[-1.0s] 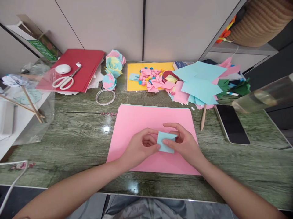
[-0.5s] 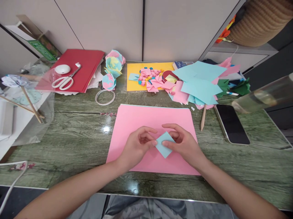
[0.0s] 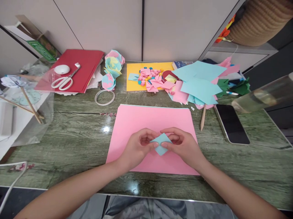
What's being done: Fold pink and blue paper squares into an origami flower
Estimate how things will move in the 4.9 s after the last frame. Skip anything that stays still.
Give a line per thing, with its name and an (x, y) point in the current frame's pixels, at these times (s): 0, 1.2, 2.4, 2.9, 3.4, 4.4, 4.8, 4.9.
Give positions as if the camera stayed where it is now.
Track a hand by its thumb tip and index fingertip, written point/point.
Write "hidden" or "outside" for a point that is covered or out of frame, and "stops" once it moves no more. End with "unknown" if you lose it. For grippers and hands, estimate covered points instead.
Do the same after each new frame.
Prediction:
folded light blue origami square: (161, 144) (156, 142) (154, 144) (157, 143) (159, 146) (158, 146) (158, 144) (157, 144)
left hand: (160, 144)/(158, 138) (157, 140)/(155, 132) (157, 139)/(158, 144) (160, 143)/(162, 144) (160, 144)/(161, 134) (161, 147)/(161, 136) (159, 142)/(160, 135) (158, 140)/(159, 135)
right hand: (162, 145)/(161, 134) (163, 144)/(161, 132) (166, 145)/(163, 144) (166, 141)/(167, 143) (166, 142)/(166, 138) (165, 142)/(164, 137) (165, 141)/(165, 135) (165, 141)/(165, 134)

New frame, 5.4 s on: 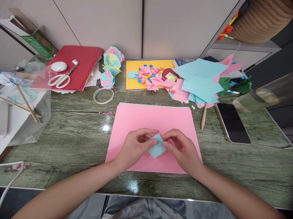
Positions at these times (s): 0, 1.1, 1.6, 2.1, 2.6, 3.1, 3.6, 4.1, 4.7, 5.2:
folded light blue origami square: (156, 145) (157, 144) (158, 146) (161, 144) (159, 149) (158, 154) (160, 160) (160, 157) (162, 152) (162, 149)
left hand: (158, 140)/(159, 133) (158, 141)/(157, 139) (158, 141)/(154, 142) (160, 144)/(155, 144) (157, 140)/(154, 139) (157, 142)/(154, 140) (161, 146)/(159, 145) (159, 142)/(161, 143) (160, 145)/(159, 141) (159, 143)/(159, 140)
right hand: (164, 143)/(163, 140) (162, 154)/(158, 136) (164, 149)/(163, 140) (164, 144)/(163, 141) (163, 145)/(162, 139) (166, 147)/(164, 145) (159, 148)/(162, 147) (160, 148)/(162, 147) (164, 144)/(161, 143) (163, 145)/(162, 139)

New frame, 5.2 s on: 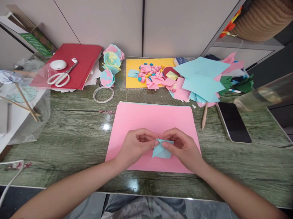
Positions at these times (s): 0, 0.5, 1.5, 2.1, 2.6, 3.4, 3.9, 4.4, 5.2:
right hand: (163, 144)/(163, 139) (163, 144)/(164, 141) (163, 145)/(165, 143) (161, 147)/(164, 145) (161, 146)/(168, 150) stops

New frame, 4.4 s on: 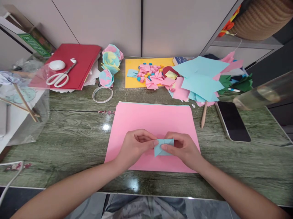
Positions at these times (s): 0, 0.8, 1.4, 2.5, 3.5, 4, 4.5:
folded light blue origami square: (163, 147) (164, 151) (163, 148) (165, 147) (159, 136) (157, 137) (155, 137)
left hand: (158, 143)/(156, 141) (159, 144)/(157, 142) (157, 142)/(155, 139) (161, 148)/(158, 148) (162, 145)/(160, 140) (159, 141)/(162, 141) (157, 139)/(160, 140)
right hand: (162, 145)/(168, 149) (162, 146)/(167, 150) (162, 149)/(167, 150) (163, 146)/(170, 151) (168, 140)/(169, 140) (168, 143)/(166, 146) (169, 149)/(163, 148)

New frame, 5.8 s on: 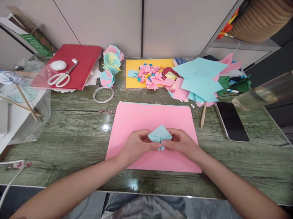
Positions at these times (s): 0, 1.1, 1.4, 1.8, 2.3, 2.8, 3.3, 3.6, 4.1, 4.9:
right hand: (162, 142)/(159, 139) (162, 143)/(158, 138) (163, 142)/(159, 138) (162, 139)/(160, 140) (163, 139)/(161, 141) (162, 139)/(162, 141) (162, 140)/(161, 143) (161, 140)/(161, 144) (161, 143)/(162, 146) (161, 142)/(158, 141)

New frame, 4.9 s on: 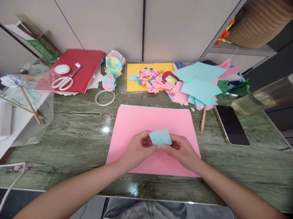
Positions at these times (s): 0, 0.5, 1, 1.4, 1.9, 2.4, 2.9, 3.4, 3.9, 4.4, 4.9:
folded light blue origami square: (160, 138) (163, 145) (163, 145) (163, 147) (163, 151) (164, 155) (165, 155) (168, 153) (168, 150) (167, 147) (168, 147)
left hand: (160, 148)/(158, 143) (161, 157)/(156, 149) (162, 155)/(156, 151) (162, 153)/(156, 153) (160, 156)/(156, 158) (164, 158)/(158, 158) (163, 156)/(155, 160) (164, 154)/(158, 160) (164, 156)/(163, 163) (164, 158)/(161, 167) (164, 156)/(162, 166)
right hand: (162, 146)/(159, 145) (159, 148)/(163, 154) (160, 149)/(164, 155) (161, 151)/(168, 157) (160, 157)/(160, 163) (162, 160)/(159, 167) (162, 157)/(163, 162) (166, 153)/(168, 158) (166, 153)/(166, 158) (165, 152)/(169, 158) (166, 153)/(168, 161)

